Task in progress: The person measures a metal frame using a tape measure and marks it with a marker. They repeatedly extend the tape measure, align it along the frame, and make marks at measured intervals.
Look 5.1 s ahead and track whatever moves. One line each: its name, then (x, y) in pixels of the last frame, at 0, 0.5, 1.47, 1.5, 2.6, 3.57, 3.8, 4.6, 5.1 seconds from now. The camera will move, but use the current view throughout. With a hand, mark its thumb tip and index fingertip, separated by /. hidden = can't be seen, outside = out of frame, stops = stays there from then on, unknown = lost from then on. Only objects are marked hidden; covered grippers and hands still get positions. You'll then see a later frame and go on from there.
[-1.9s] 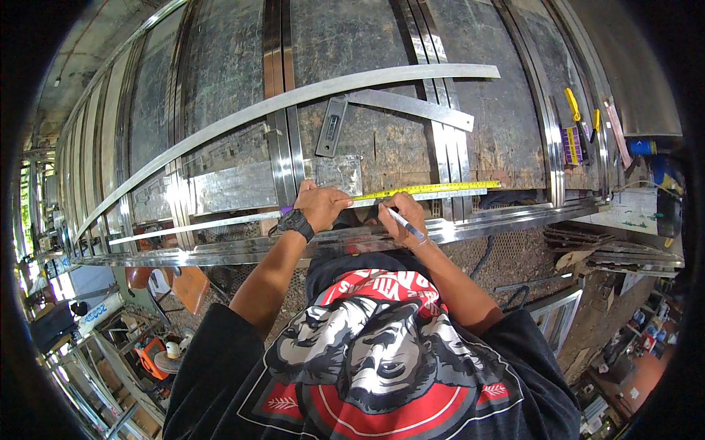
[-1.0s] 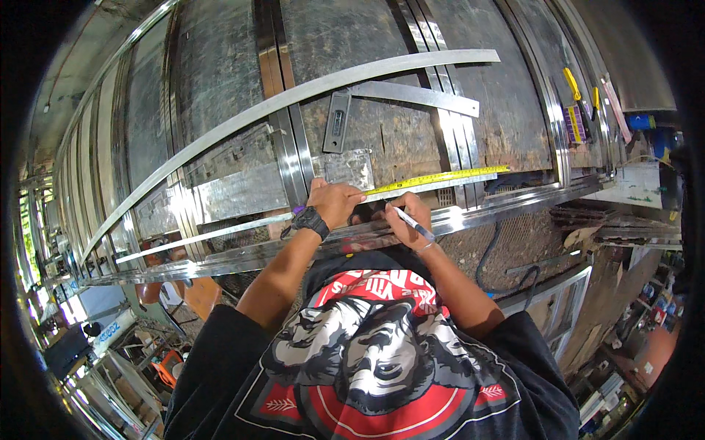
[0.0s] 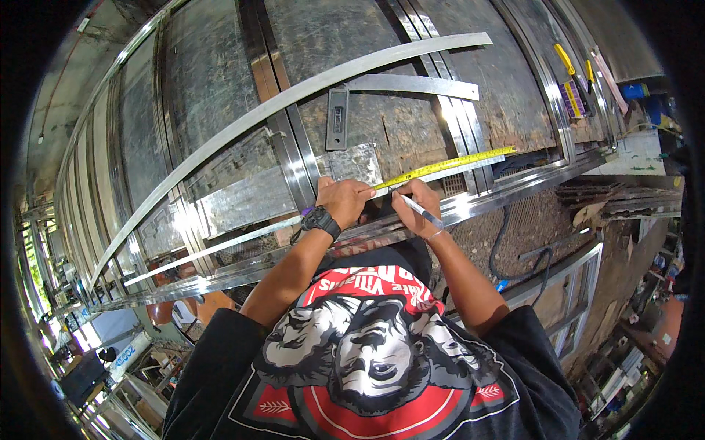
yellow tape measure: (423, 172) (423, 171) (444, 169) (444, 169) (387, 184) (394, 198) stops
white marker pen: (421, 211) (421, 210) (407, 206) (407, 206) (414, 194) (423, 205) stops
narrow flat metal strip: (282, 224) (282, 224) (282, 224) (282, 224) (318, 212) (328, 221) (332, 222) stops
left hand: (372, 192)/(369, 196) (373, 193)/(370, 195) (372, 195)/(370, 198) (372, 196)/(369, 197) (310, 209)/(303, 207) (320, 222)/(311, 224) (323, 224)/(312, 226) (326, 223)/(325, 218) (327, 220)/(326, 220)
right hand: (396, 197)/(404, 195) (395, 197)/(404, 195) (401, 185)/(396, 175) (401, 186)/(395, 175) (401, 178)/(398, 171) (412, 193)/(409, 184) stops

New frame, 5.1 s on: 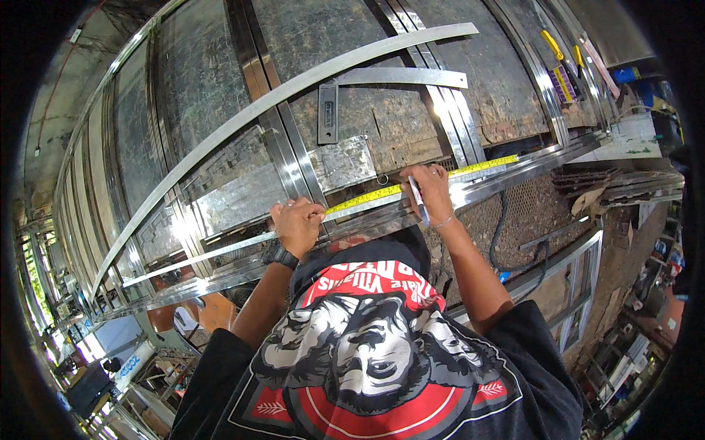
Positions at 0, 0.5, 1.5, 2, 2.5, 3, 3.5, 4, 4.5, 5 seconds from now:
white marker pen: (418, 198) (419, 200) (411, 231) (409, 230) (410, 229) (412, 239) (415, 235) (421, 231) (418, 200) (416, 197)
right hand: (408, 185)/(405, 175) (407, 183)/(407, 172) (388, 213)/(396, 212) (387, 212)/(394, 210) (388, 213)/(395, 210) (389, 220)/(395, 216) (390, 218)/(397, 215) (392, 213)/(397, 208) (407, 188)/(403, 178) (407, 187)/(405, 173)

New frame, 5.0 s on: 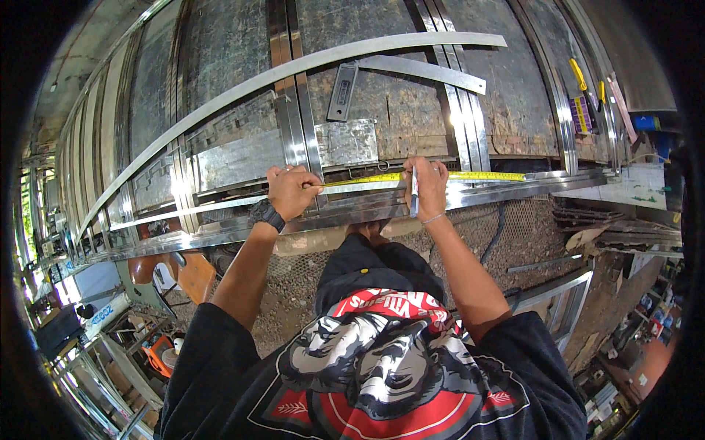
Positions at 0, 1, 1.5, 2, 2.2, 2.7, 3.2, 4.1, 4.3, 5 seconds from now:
white marker pen: (414, 190) (413, 192) (416, 193) (405, 213) (403, 212) (400, 211) (400, 211) (408, 237) (406, 201) (394, 195)
right hand: (407, 180)/(408, 165) (410, 177)/(408, 163) (410, 173)/(410, 159) (382, 196)/(391, 195) (380, 194)/(389, 197) (379, 196)/(388, 197) (378, 196)/(387, 196) (388, 205)/(394, 197) (395, 180)/(399, 167) (395, 182)/(392, 166)

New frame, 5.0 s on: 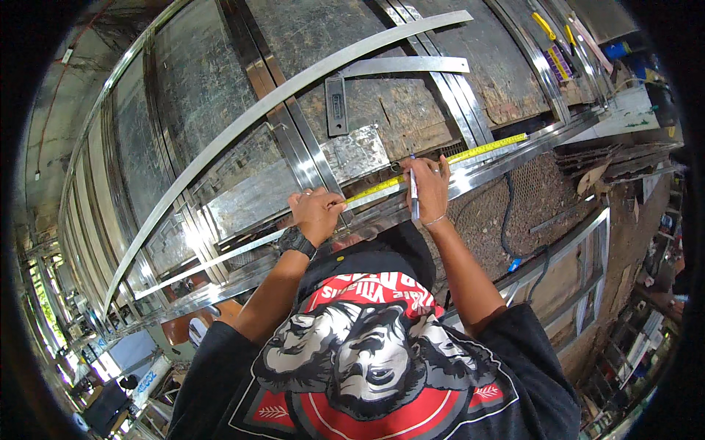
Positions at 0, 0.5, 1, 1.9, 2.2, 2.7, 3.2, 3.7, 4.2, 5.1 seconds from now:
yellow tape measure: (397, 180) (397, 181) (396, 181) (395, 181) (395, 181) (413, 174) stops
white marker pen: (413, 192) (413, 193) (414, 192) (413, 191) (415, 191) (401, 234) (392, 235) (388, 232) stops
right hand: (410, 179)/(404, 165) (409, 183)/(406, 163) (409, 182)/(407, 162) (408, 183)/(405, 161) (409, 177)/(408, 159) (385, 217)/(385, 200) (374, 219)/(371, 205) (369, 216)/(368, 207) stops

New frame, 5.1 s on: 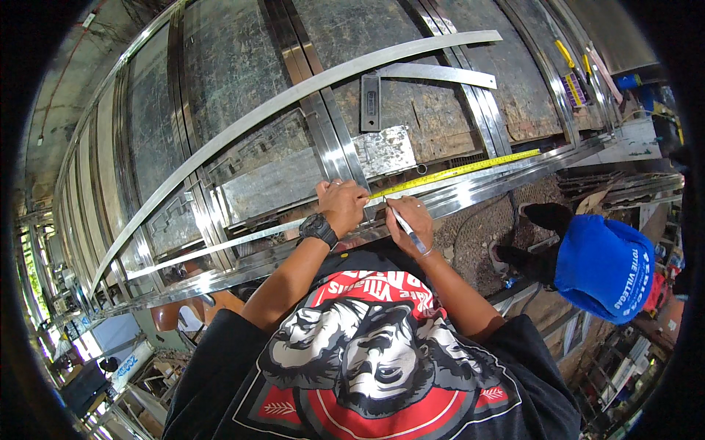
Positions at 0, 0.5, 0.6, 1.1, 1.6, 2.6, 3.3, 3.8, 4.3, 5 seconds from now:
yellow tape measure: (436, 176) (447, 174) (450, 173) (397, 187) (391, 187) (391, 193) (391, 191) (393, 193) (403, 191) (400, 192)
white marker pen: (408, 228) (411, 212) (411, 204) (415, 203) (413, 197) (413, 202) (414, 199) (416, 198) (440, 224) (405, 231)
narrow flat metal strip: (372, 202) (372, 202) (372, 202) (350, 208) (315, 217) (316, 225) stops
left hand: (366, 199)/(366, 199) (365, 201)/(365, 201) (366, 201)/(365, 198) (339, 212)/(331, 199) (304, 215)/(297, 216) (308, 226)/(303, 222) stops
right hand: (391, 211)/(392, 202) (403, 196)/(402, 181) (403, 188)/(400, 174) (409, 188)/(404, 175) (405, 189)/(398, 174) (405, 189)/(398, 179) (404, 187)/(399, 178) (406, 192)/(400, 176) (420, 200)/(419, 189) (380, 213)/(388, 214)

